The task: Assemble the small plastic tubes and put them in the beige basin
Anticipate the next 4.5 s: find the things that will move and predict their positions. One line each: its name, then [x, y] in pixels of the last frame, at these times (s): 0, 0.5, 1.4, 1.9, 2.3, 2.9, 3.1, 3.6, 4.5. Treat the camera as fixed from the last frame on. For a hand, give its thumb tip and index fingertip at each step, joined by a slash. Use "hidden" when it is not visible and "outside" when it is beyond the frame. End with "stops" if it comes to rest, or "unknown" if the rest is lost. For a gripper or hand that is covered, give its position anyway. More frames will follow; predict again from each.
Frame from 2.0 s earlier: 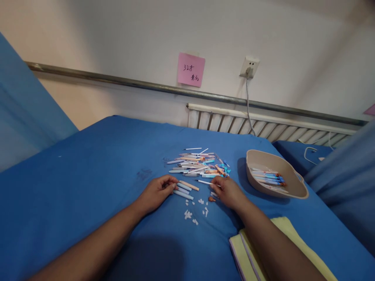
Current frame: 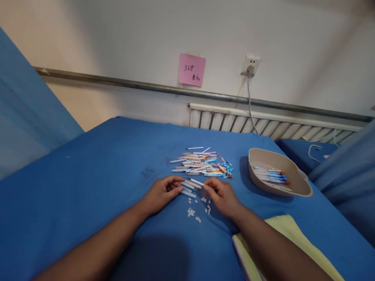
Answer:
light blue pen barrel: [186, 189] [186, 189] [187, 190] [188, 191] [180, 179] [180, 178] [179, 174] [178, 174] [180, 177]
white pen refill with dark tip: [198, 183] [206, 175] [205, 175] [205, 176] [205, 175] [204, 178] [205, 180] [206, 186] [206, 187]
pale lavender-blue pen barrel: [187, 194] [187, 194] [188, 198] [186, 195] [180, 197] stops
left hand: [184, 189]/[185, 182] [182, 191]/[184, 191] [183, 196]/[184, 195] [184, 196]/[187, 195] [180, 182]/[180, 183] [178, 179]/[178, 178] [177, 178]/[177, 177] [177, 177]/[176, 176] [178, 180]/[179, 179]
right hand: [205, 187]/[204, 190] [211, 181]/[210, 184] [210, 181]/[210, 184] [210, 182]/[210, 184] [211, 182]/[210, 184] [210, 183]/[209, 186] [211, 183]/[211, 187] [212, 187]/[211, 186] [208, 175]/[206, 177]

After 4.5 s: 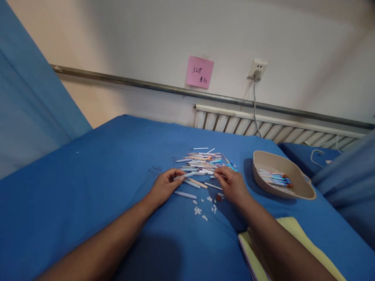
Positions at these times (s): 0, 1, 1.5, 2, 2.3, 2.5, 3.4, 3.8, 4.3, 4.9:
light blue pen barrel: [187, 175] [191, 182] [196, 190] [195, 189] [196, 189] [189, 182] [187, 179] [186, 177] [186, 177] [189, 181]
white pen refill with dark tip: [207, 172] [210, 183] [209, 185] [209, 186] [208, 186] [208, 187] [207, 192] stops
left hand: [186, 178]/[186, 176] [192, 185]/[194, 182] [198, 193]/[199, 190] [195, 192]/[195, 189] [196, 193]/[197, 191] [190, 184]/[189, 182] [189, 180]/[187, 179] [188, 179]/[186, 177] [188, 179]/[187, 177] [190, 183]/[189, 181]
right hand: [215, 174]/[212, 175] [219, 184]/[217, 187] [206, 193]/[205, 183] [210, 189]/[207, 186] [210, 188]/[206, 186] [216, 185]/[211, 185] [220, 186]/[216, 185] [219, 186]/[215, 184] [217, 189]/[214, 189] [217, 187]/[213, 187]

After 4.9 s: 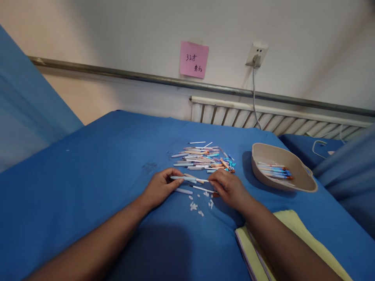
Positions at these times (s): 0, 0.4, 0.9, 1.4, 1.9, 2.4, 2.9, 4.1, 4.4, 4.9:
light blue pen barrel: [183, 178] [191, 189] [197, 191] [186, 180] [188, 176] stops
white pen refill with dark tip: [202, 180] [205, 183] [210, 187] [196, 165] stops
left hand: [184, 180]/[183, 178] [195, 191]/[194, 189] [198, 199]/[200, 198] [190, 181]/[194, 183] stops
right hand: [212, 183]/[208, 183] [205, 184]/[200, 176] [230, 166]/[212, 165] [223, 180]/[221, 177] [226, 178]/[224, 178] [221, 175]/[215, 170] [222, 177]/[216, 171] [224, 177]/[221, 173] [225, 177]/[224, 177] [230, 180]/[224, 176]

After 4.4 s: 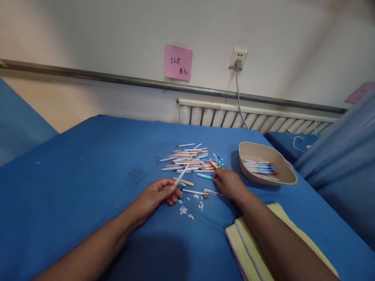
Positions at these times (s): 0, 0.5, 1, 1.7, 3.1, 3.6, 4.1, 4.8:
light blue pen barrel: [178, 180] [178, 181] [178, 181] [179, 186] [178, 194] [177, 192] [183, 190] [177, 192]
white pen refill with dark tip: [186, 168] [186, 169] [186, 168] [191, 179] hidden hidden hidden hidden
turquoise pen top tube: [204, 176] [204, 177] [204, 177] [202, 175] [199, 190] stops
left hand: [178, 187]/[181, 189] [178, 187]/[181, 190] [179, 187]/[181, 189] [181, 191]/[182, 191] [183, 196]/[185, 193] [181, 195]/[180, 187] [179, 188]/[182, 189] [180, 194]/[179, 194]
right hand: [215, 179]/[214, 179] [220, 182]/[214, 178] [209, 180]/[205, 174] [208, 173]/[204, 174] [195, 194]/[192, 192] stops

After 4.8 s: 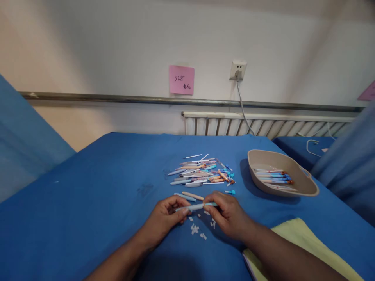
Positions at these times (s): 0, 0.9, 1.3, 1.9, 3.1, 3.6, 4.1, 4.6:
light blue pen barrel: [189, 208] [186, 195] [189, 198] [188, 205] [186, 210] [194, 212] stops
turquoise pen top tube: [210, 205] [192, 183] [198, 188] [205, 196] [207, 203] stops
small turquoise pen clicker: [231, 192] [231, 192] [230, 190] [218, 194] [215, 202] [218, 203] [216, 197] [215, 201]
left hand: [192, 210]/[190, 210] [189, 202]/[186, 200] [191, 205]/[189, 202] [193, 208]/[193, 206] [192, 211]/[192, 211] [195, 216]/[199, 216] stops
right hand: [208, 208]/[204, 208] [234, 181]/[234, 184] [233, 194]/[230, 191] [220, 192]/[220, 193] [215, 200]/[215, 198] [215, 197]/[219, 197] [219, 194]/[215, 192] [216, 197]/[219, 202]

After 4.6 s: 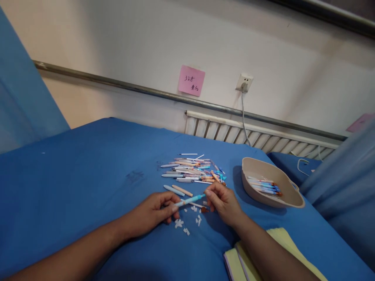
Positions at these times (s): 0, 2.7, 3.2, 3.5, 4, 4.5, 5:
left hand: [182, 207]/[184, 210] [265, 177]/[263, 173] [181, 173]/[180, 172] [164, 177]/[165, 176] [172, 186]/[173, 187] [172, 189]/[175, 192] [167, 186]/[169, 188]

